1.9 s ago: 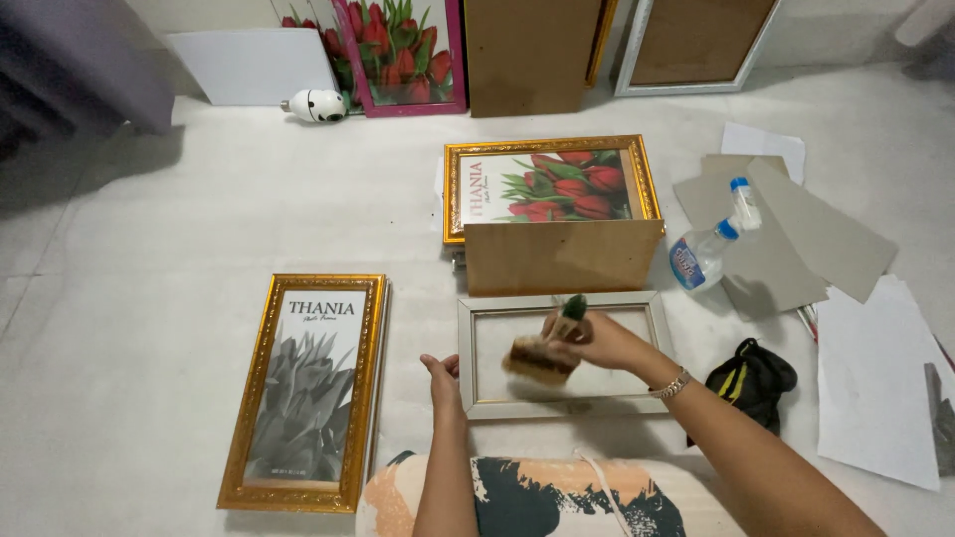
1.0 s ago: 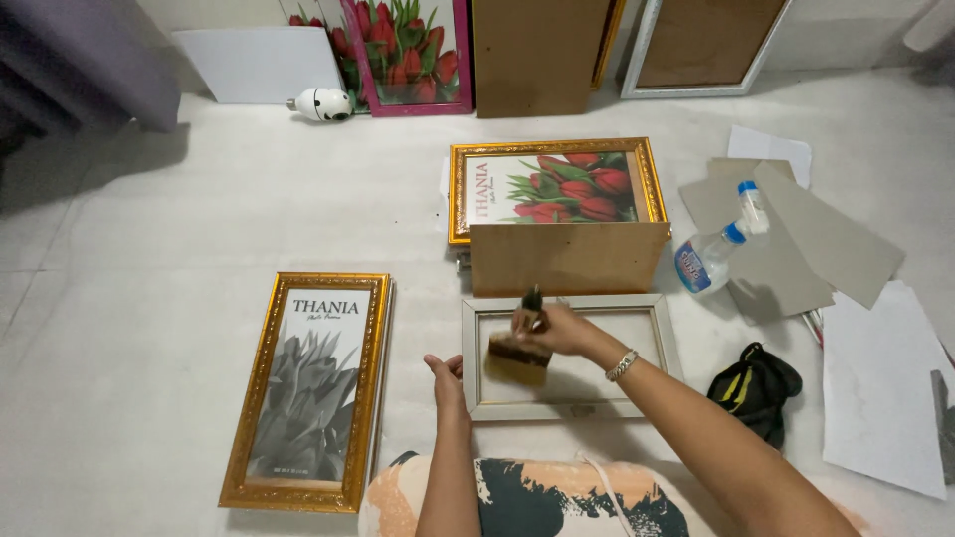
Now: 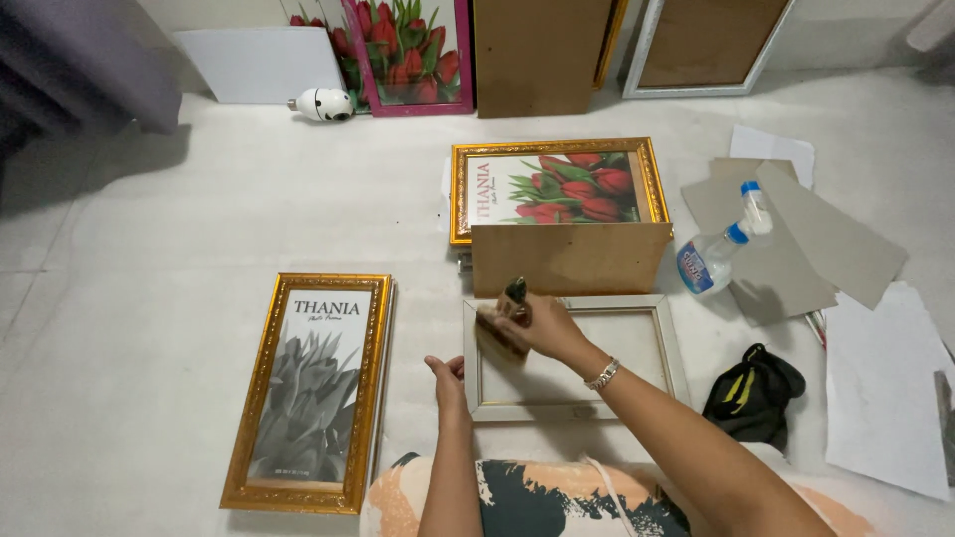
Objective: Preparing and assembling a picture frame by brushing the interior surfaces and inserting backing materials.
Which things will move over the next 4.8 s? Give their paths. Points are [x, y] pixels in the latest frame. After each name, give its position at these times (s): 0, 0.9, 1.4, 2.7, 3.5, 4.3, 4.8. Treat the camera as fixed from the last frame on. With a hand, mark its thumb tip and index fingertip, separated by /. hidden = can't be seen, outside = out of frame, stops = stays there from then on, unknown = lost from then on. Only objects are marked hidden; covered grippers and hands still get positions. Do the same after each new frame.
wide paintbrush with green-tipped handle: [506, 321] [478, 305] [591, 320] [541, 387] [578, 362] [670, 331] [530, 351]
right hand: [495, 325]/[509, 315] [486, 320]/[480, 302] [612, 338]/[598, 320] [545, 383]/[539, 365] [583, 359]/[585, 348] [663, 343]/[668, 328] [539, 353]/[542, 337]

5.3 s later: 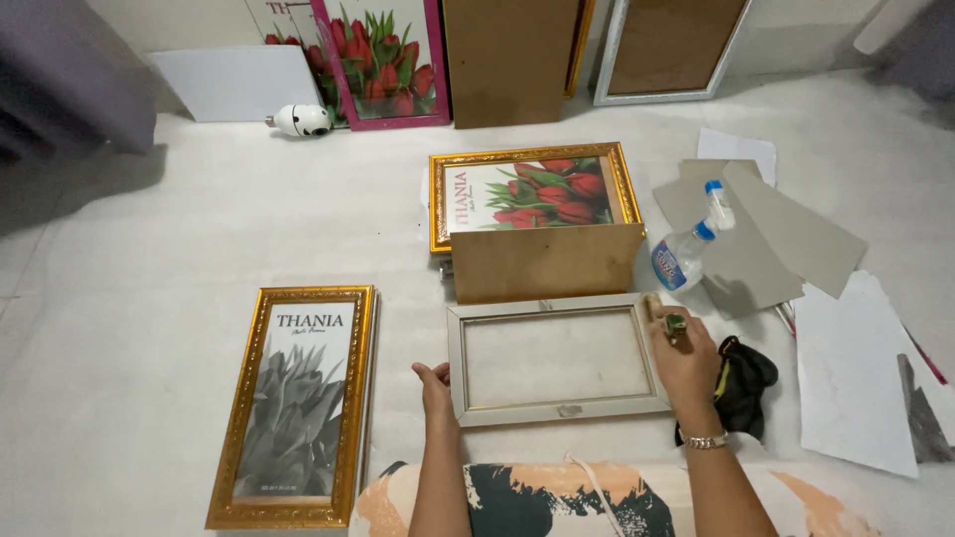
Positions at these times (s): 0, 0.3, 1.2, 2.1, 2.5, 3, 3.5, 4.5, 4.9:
wide paintbrush with green-tipped handle: [664, 318] [507, 349] [563, 326] [687, 318] [645, 335] [574, 386] [580, 323] [517, 376] [503, 368]
right hand: [654, 327]/[654, 318] [511, 352]/[513, 337] [568, 330]/[572, 313] [685, 318]/[691, 320] [645, 326]/[650, 318] [582, 379]/[574, 361] [581, 324]/[583, 311] [516, 367]/[515, 350] [498, 362]/[498, 343]

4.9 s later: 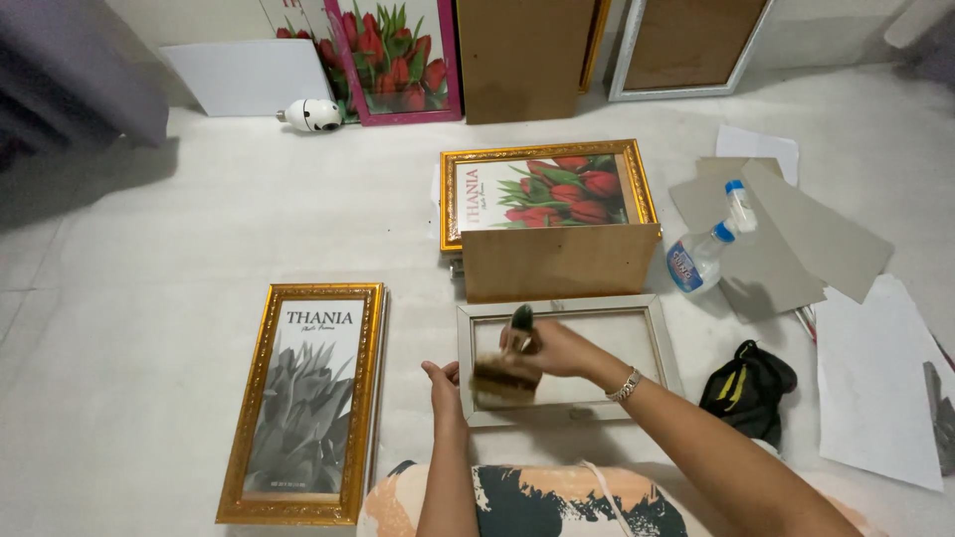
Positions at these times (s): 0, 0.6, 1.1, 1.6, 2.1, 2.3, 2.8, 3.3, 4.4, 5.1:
wide paintbrush with green-tipped handle: [510, 368] [504, 373] [496, 295] [500, 329] [508, 314] [587, 314] [557, 334] [622, 336] [701, 357] [561, 381]
right hand: [505, 362]/[506, 343] [499, 368]/[499, 353] [500, 307]/[504, 292] [485, 329]/[500, 319] [506, 312]/[518, 309] [603, 317]/[614, 320] [561, 337]/[576, 325] [632, 342]/[640, 340] [700, 347]/[709, 352] [570, 385]/[577, 371]

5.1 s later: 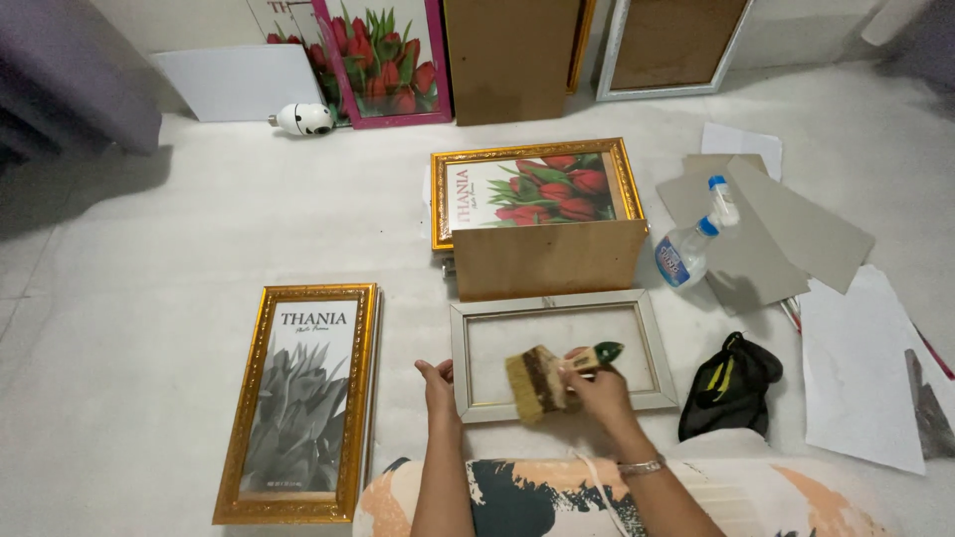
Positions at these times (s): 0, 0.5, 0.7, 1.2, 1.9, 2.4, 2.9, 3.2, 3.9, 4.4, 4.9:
wide paintbrush with green-tipped handle: [552, 376] [634, 362] [524, 383] [608, 375] [492, 370] [654, 342] [501, 337] [549, 323] [483, 317] [651, 302] [696, 295]
right hand: [560, 380]/[567, 365] [636, 362]/[636, 351] [531, 382]/[527, 369] [617, 377]/[624, 369] [501, 369]/[506, 354] [669, 346]/[678, 346] [512, 340]/[519, 325] [570, 329]/[578, 324] [493, 325]/[499, 313] [662, 308]/[673, 318] [647, 305]/[662, 296]

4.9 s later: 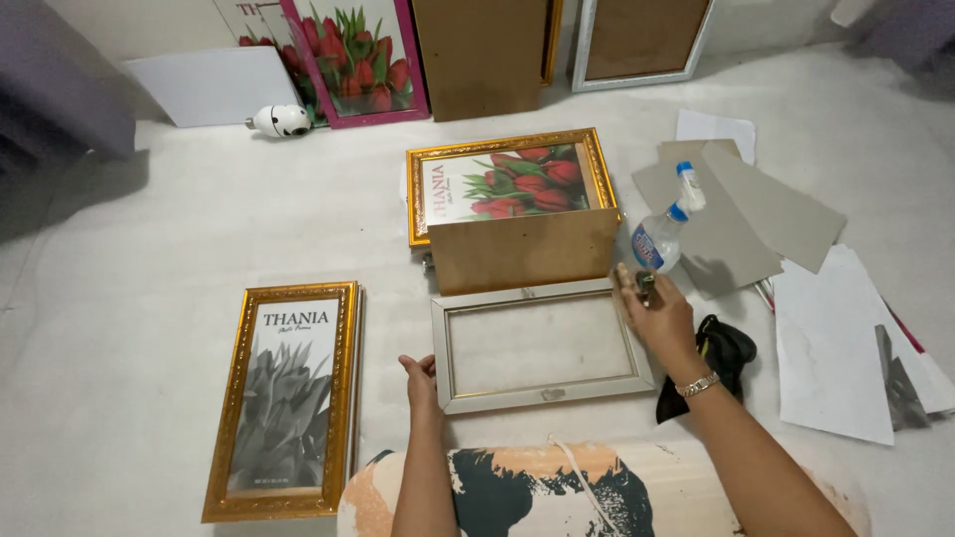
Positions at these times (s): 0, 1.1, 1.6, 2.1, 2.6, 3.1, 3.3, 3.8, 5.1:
wide paintbrush with green-tipped handle: [634, 285] [684, 312] stops
gray tulip print sheet with white back: [830, 346] [830, 346] [830, 346] [830, 346] [820, 300] [829, 304] [856, 318] [734, 346] [539, 345]
left hand: [398, 355]/[434, 355] [404, 355]/[436, 355] [437, 354]/[432, 362] [439, 356]/[430, 361] [591, 342]/[583, 325] [594, 361]/[591, 345] [597, 359]/[593, 345] [549, 343]/[548, 335] [477, 361]/[455, 332]
right hand: [622, 292]/[637, 283] [688, 336]/[666, 329] [672, 350]/[659, 337] [696, 331]/[692, 313] [778, 337]/[800, 327] [810, 346]/[810, 349] [884, 348]/[886, 344] [776, 375]/[752, 351] [593, 373]/[592, 340]

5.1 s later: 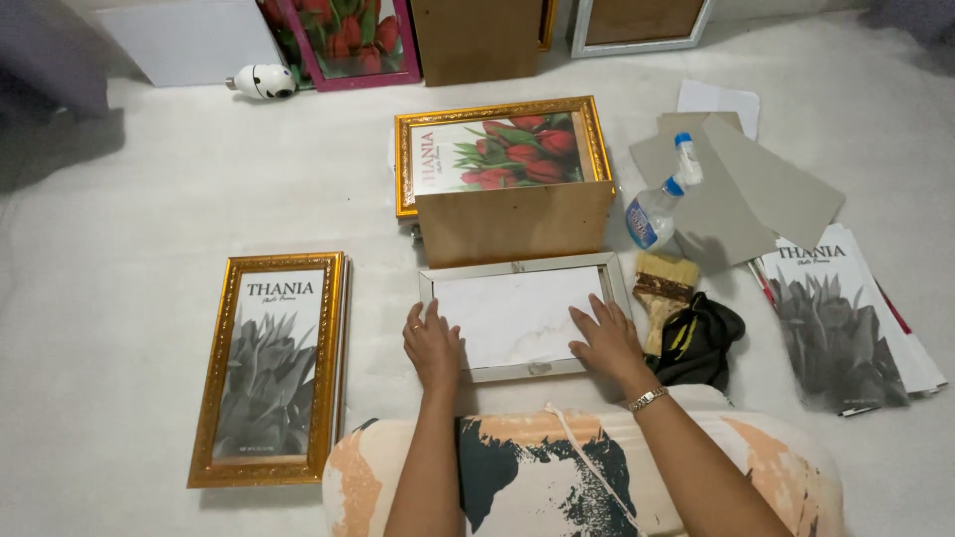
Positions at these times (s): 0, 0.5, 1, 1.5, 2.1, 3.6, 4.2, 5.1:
wooden backing board: [513, 224] [513, 224] [513, 224] [513, 224] [514, 220] [523, 319] stops
left hand: [456, 331]/[435, 302] [469, 362]/[459, 327] [492, 328]/[465, 294] [492, 332]/[465, 294] [457, 242]/[436, 199] [440, 360]/[432, 331] [455, 361]/[436, 330] [460, 360]/[420, 328]
right hand: [572, 345]/[572, 312] [583, 340]/[579, 311] [582, 342]/[578, 309] [578, 346]/[581, 306] [596, 305]/[599, 293] [600, 317]/[614, 295] [597, 325]/[611, 298] [584, 338]/[608, 297]

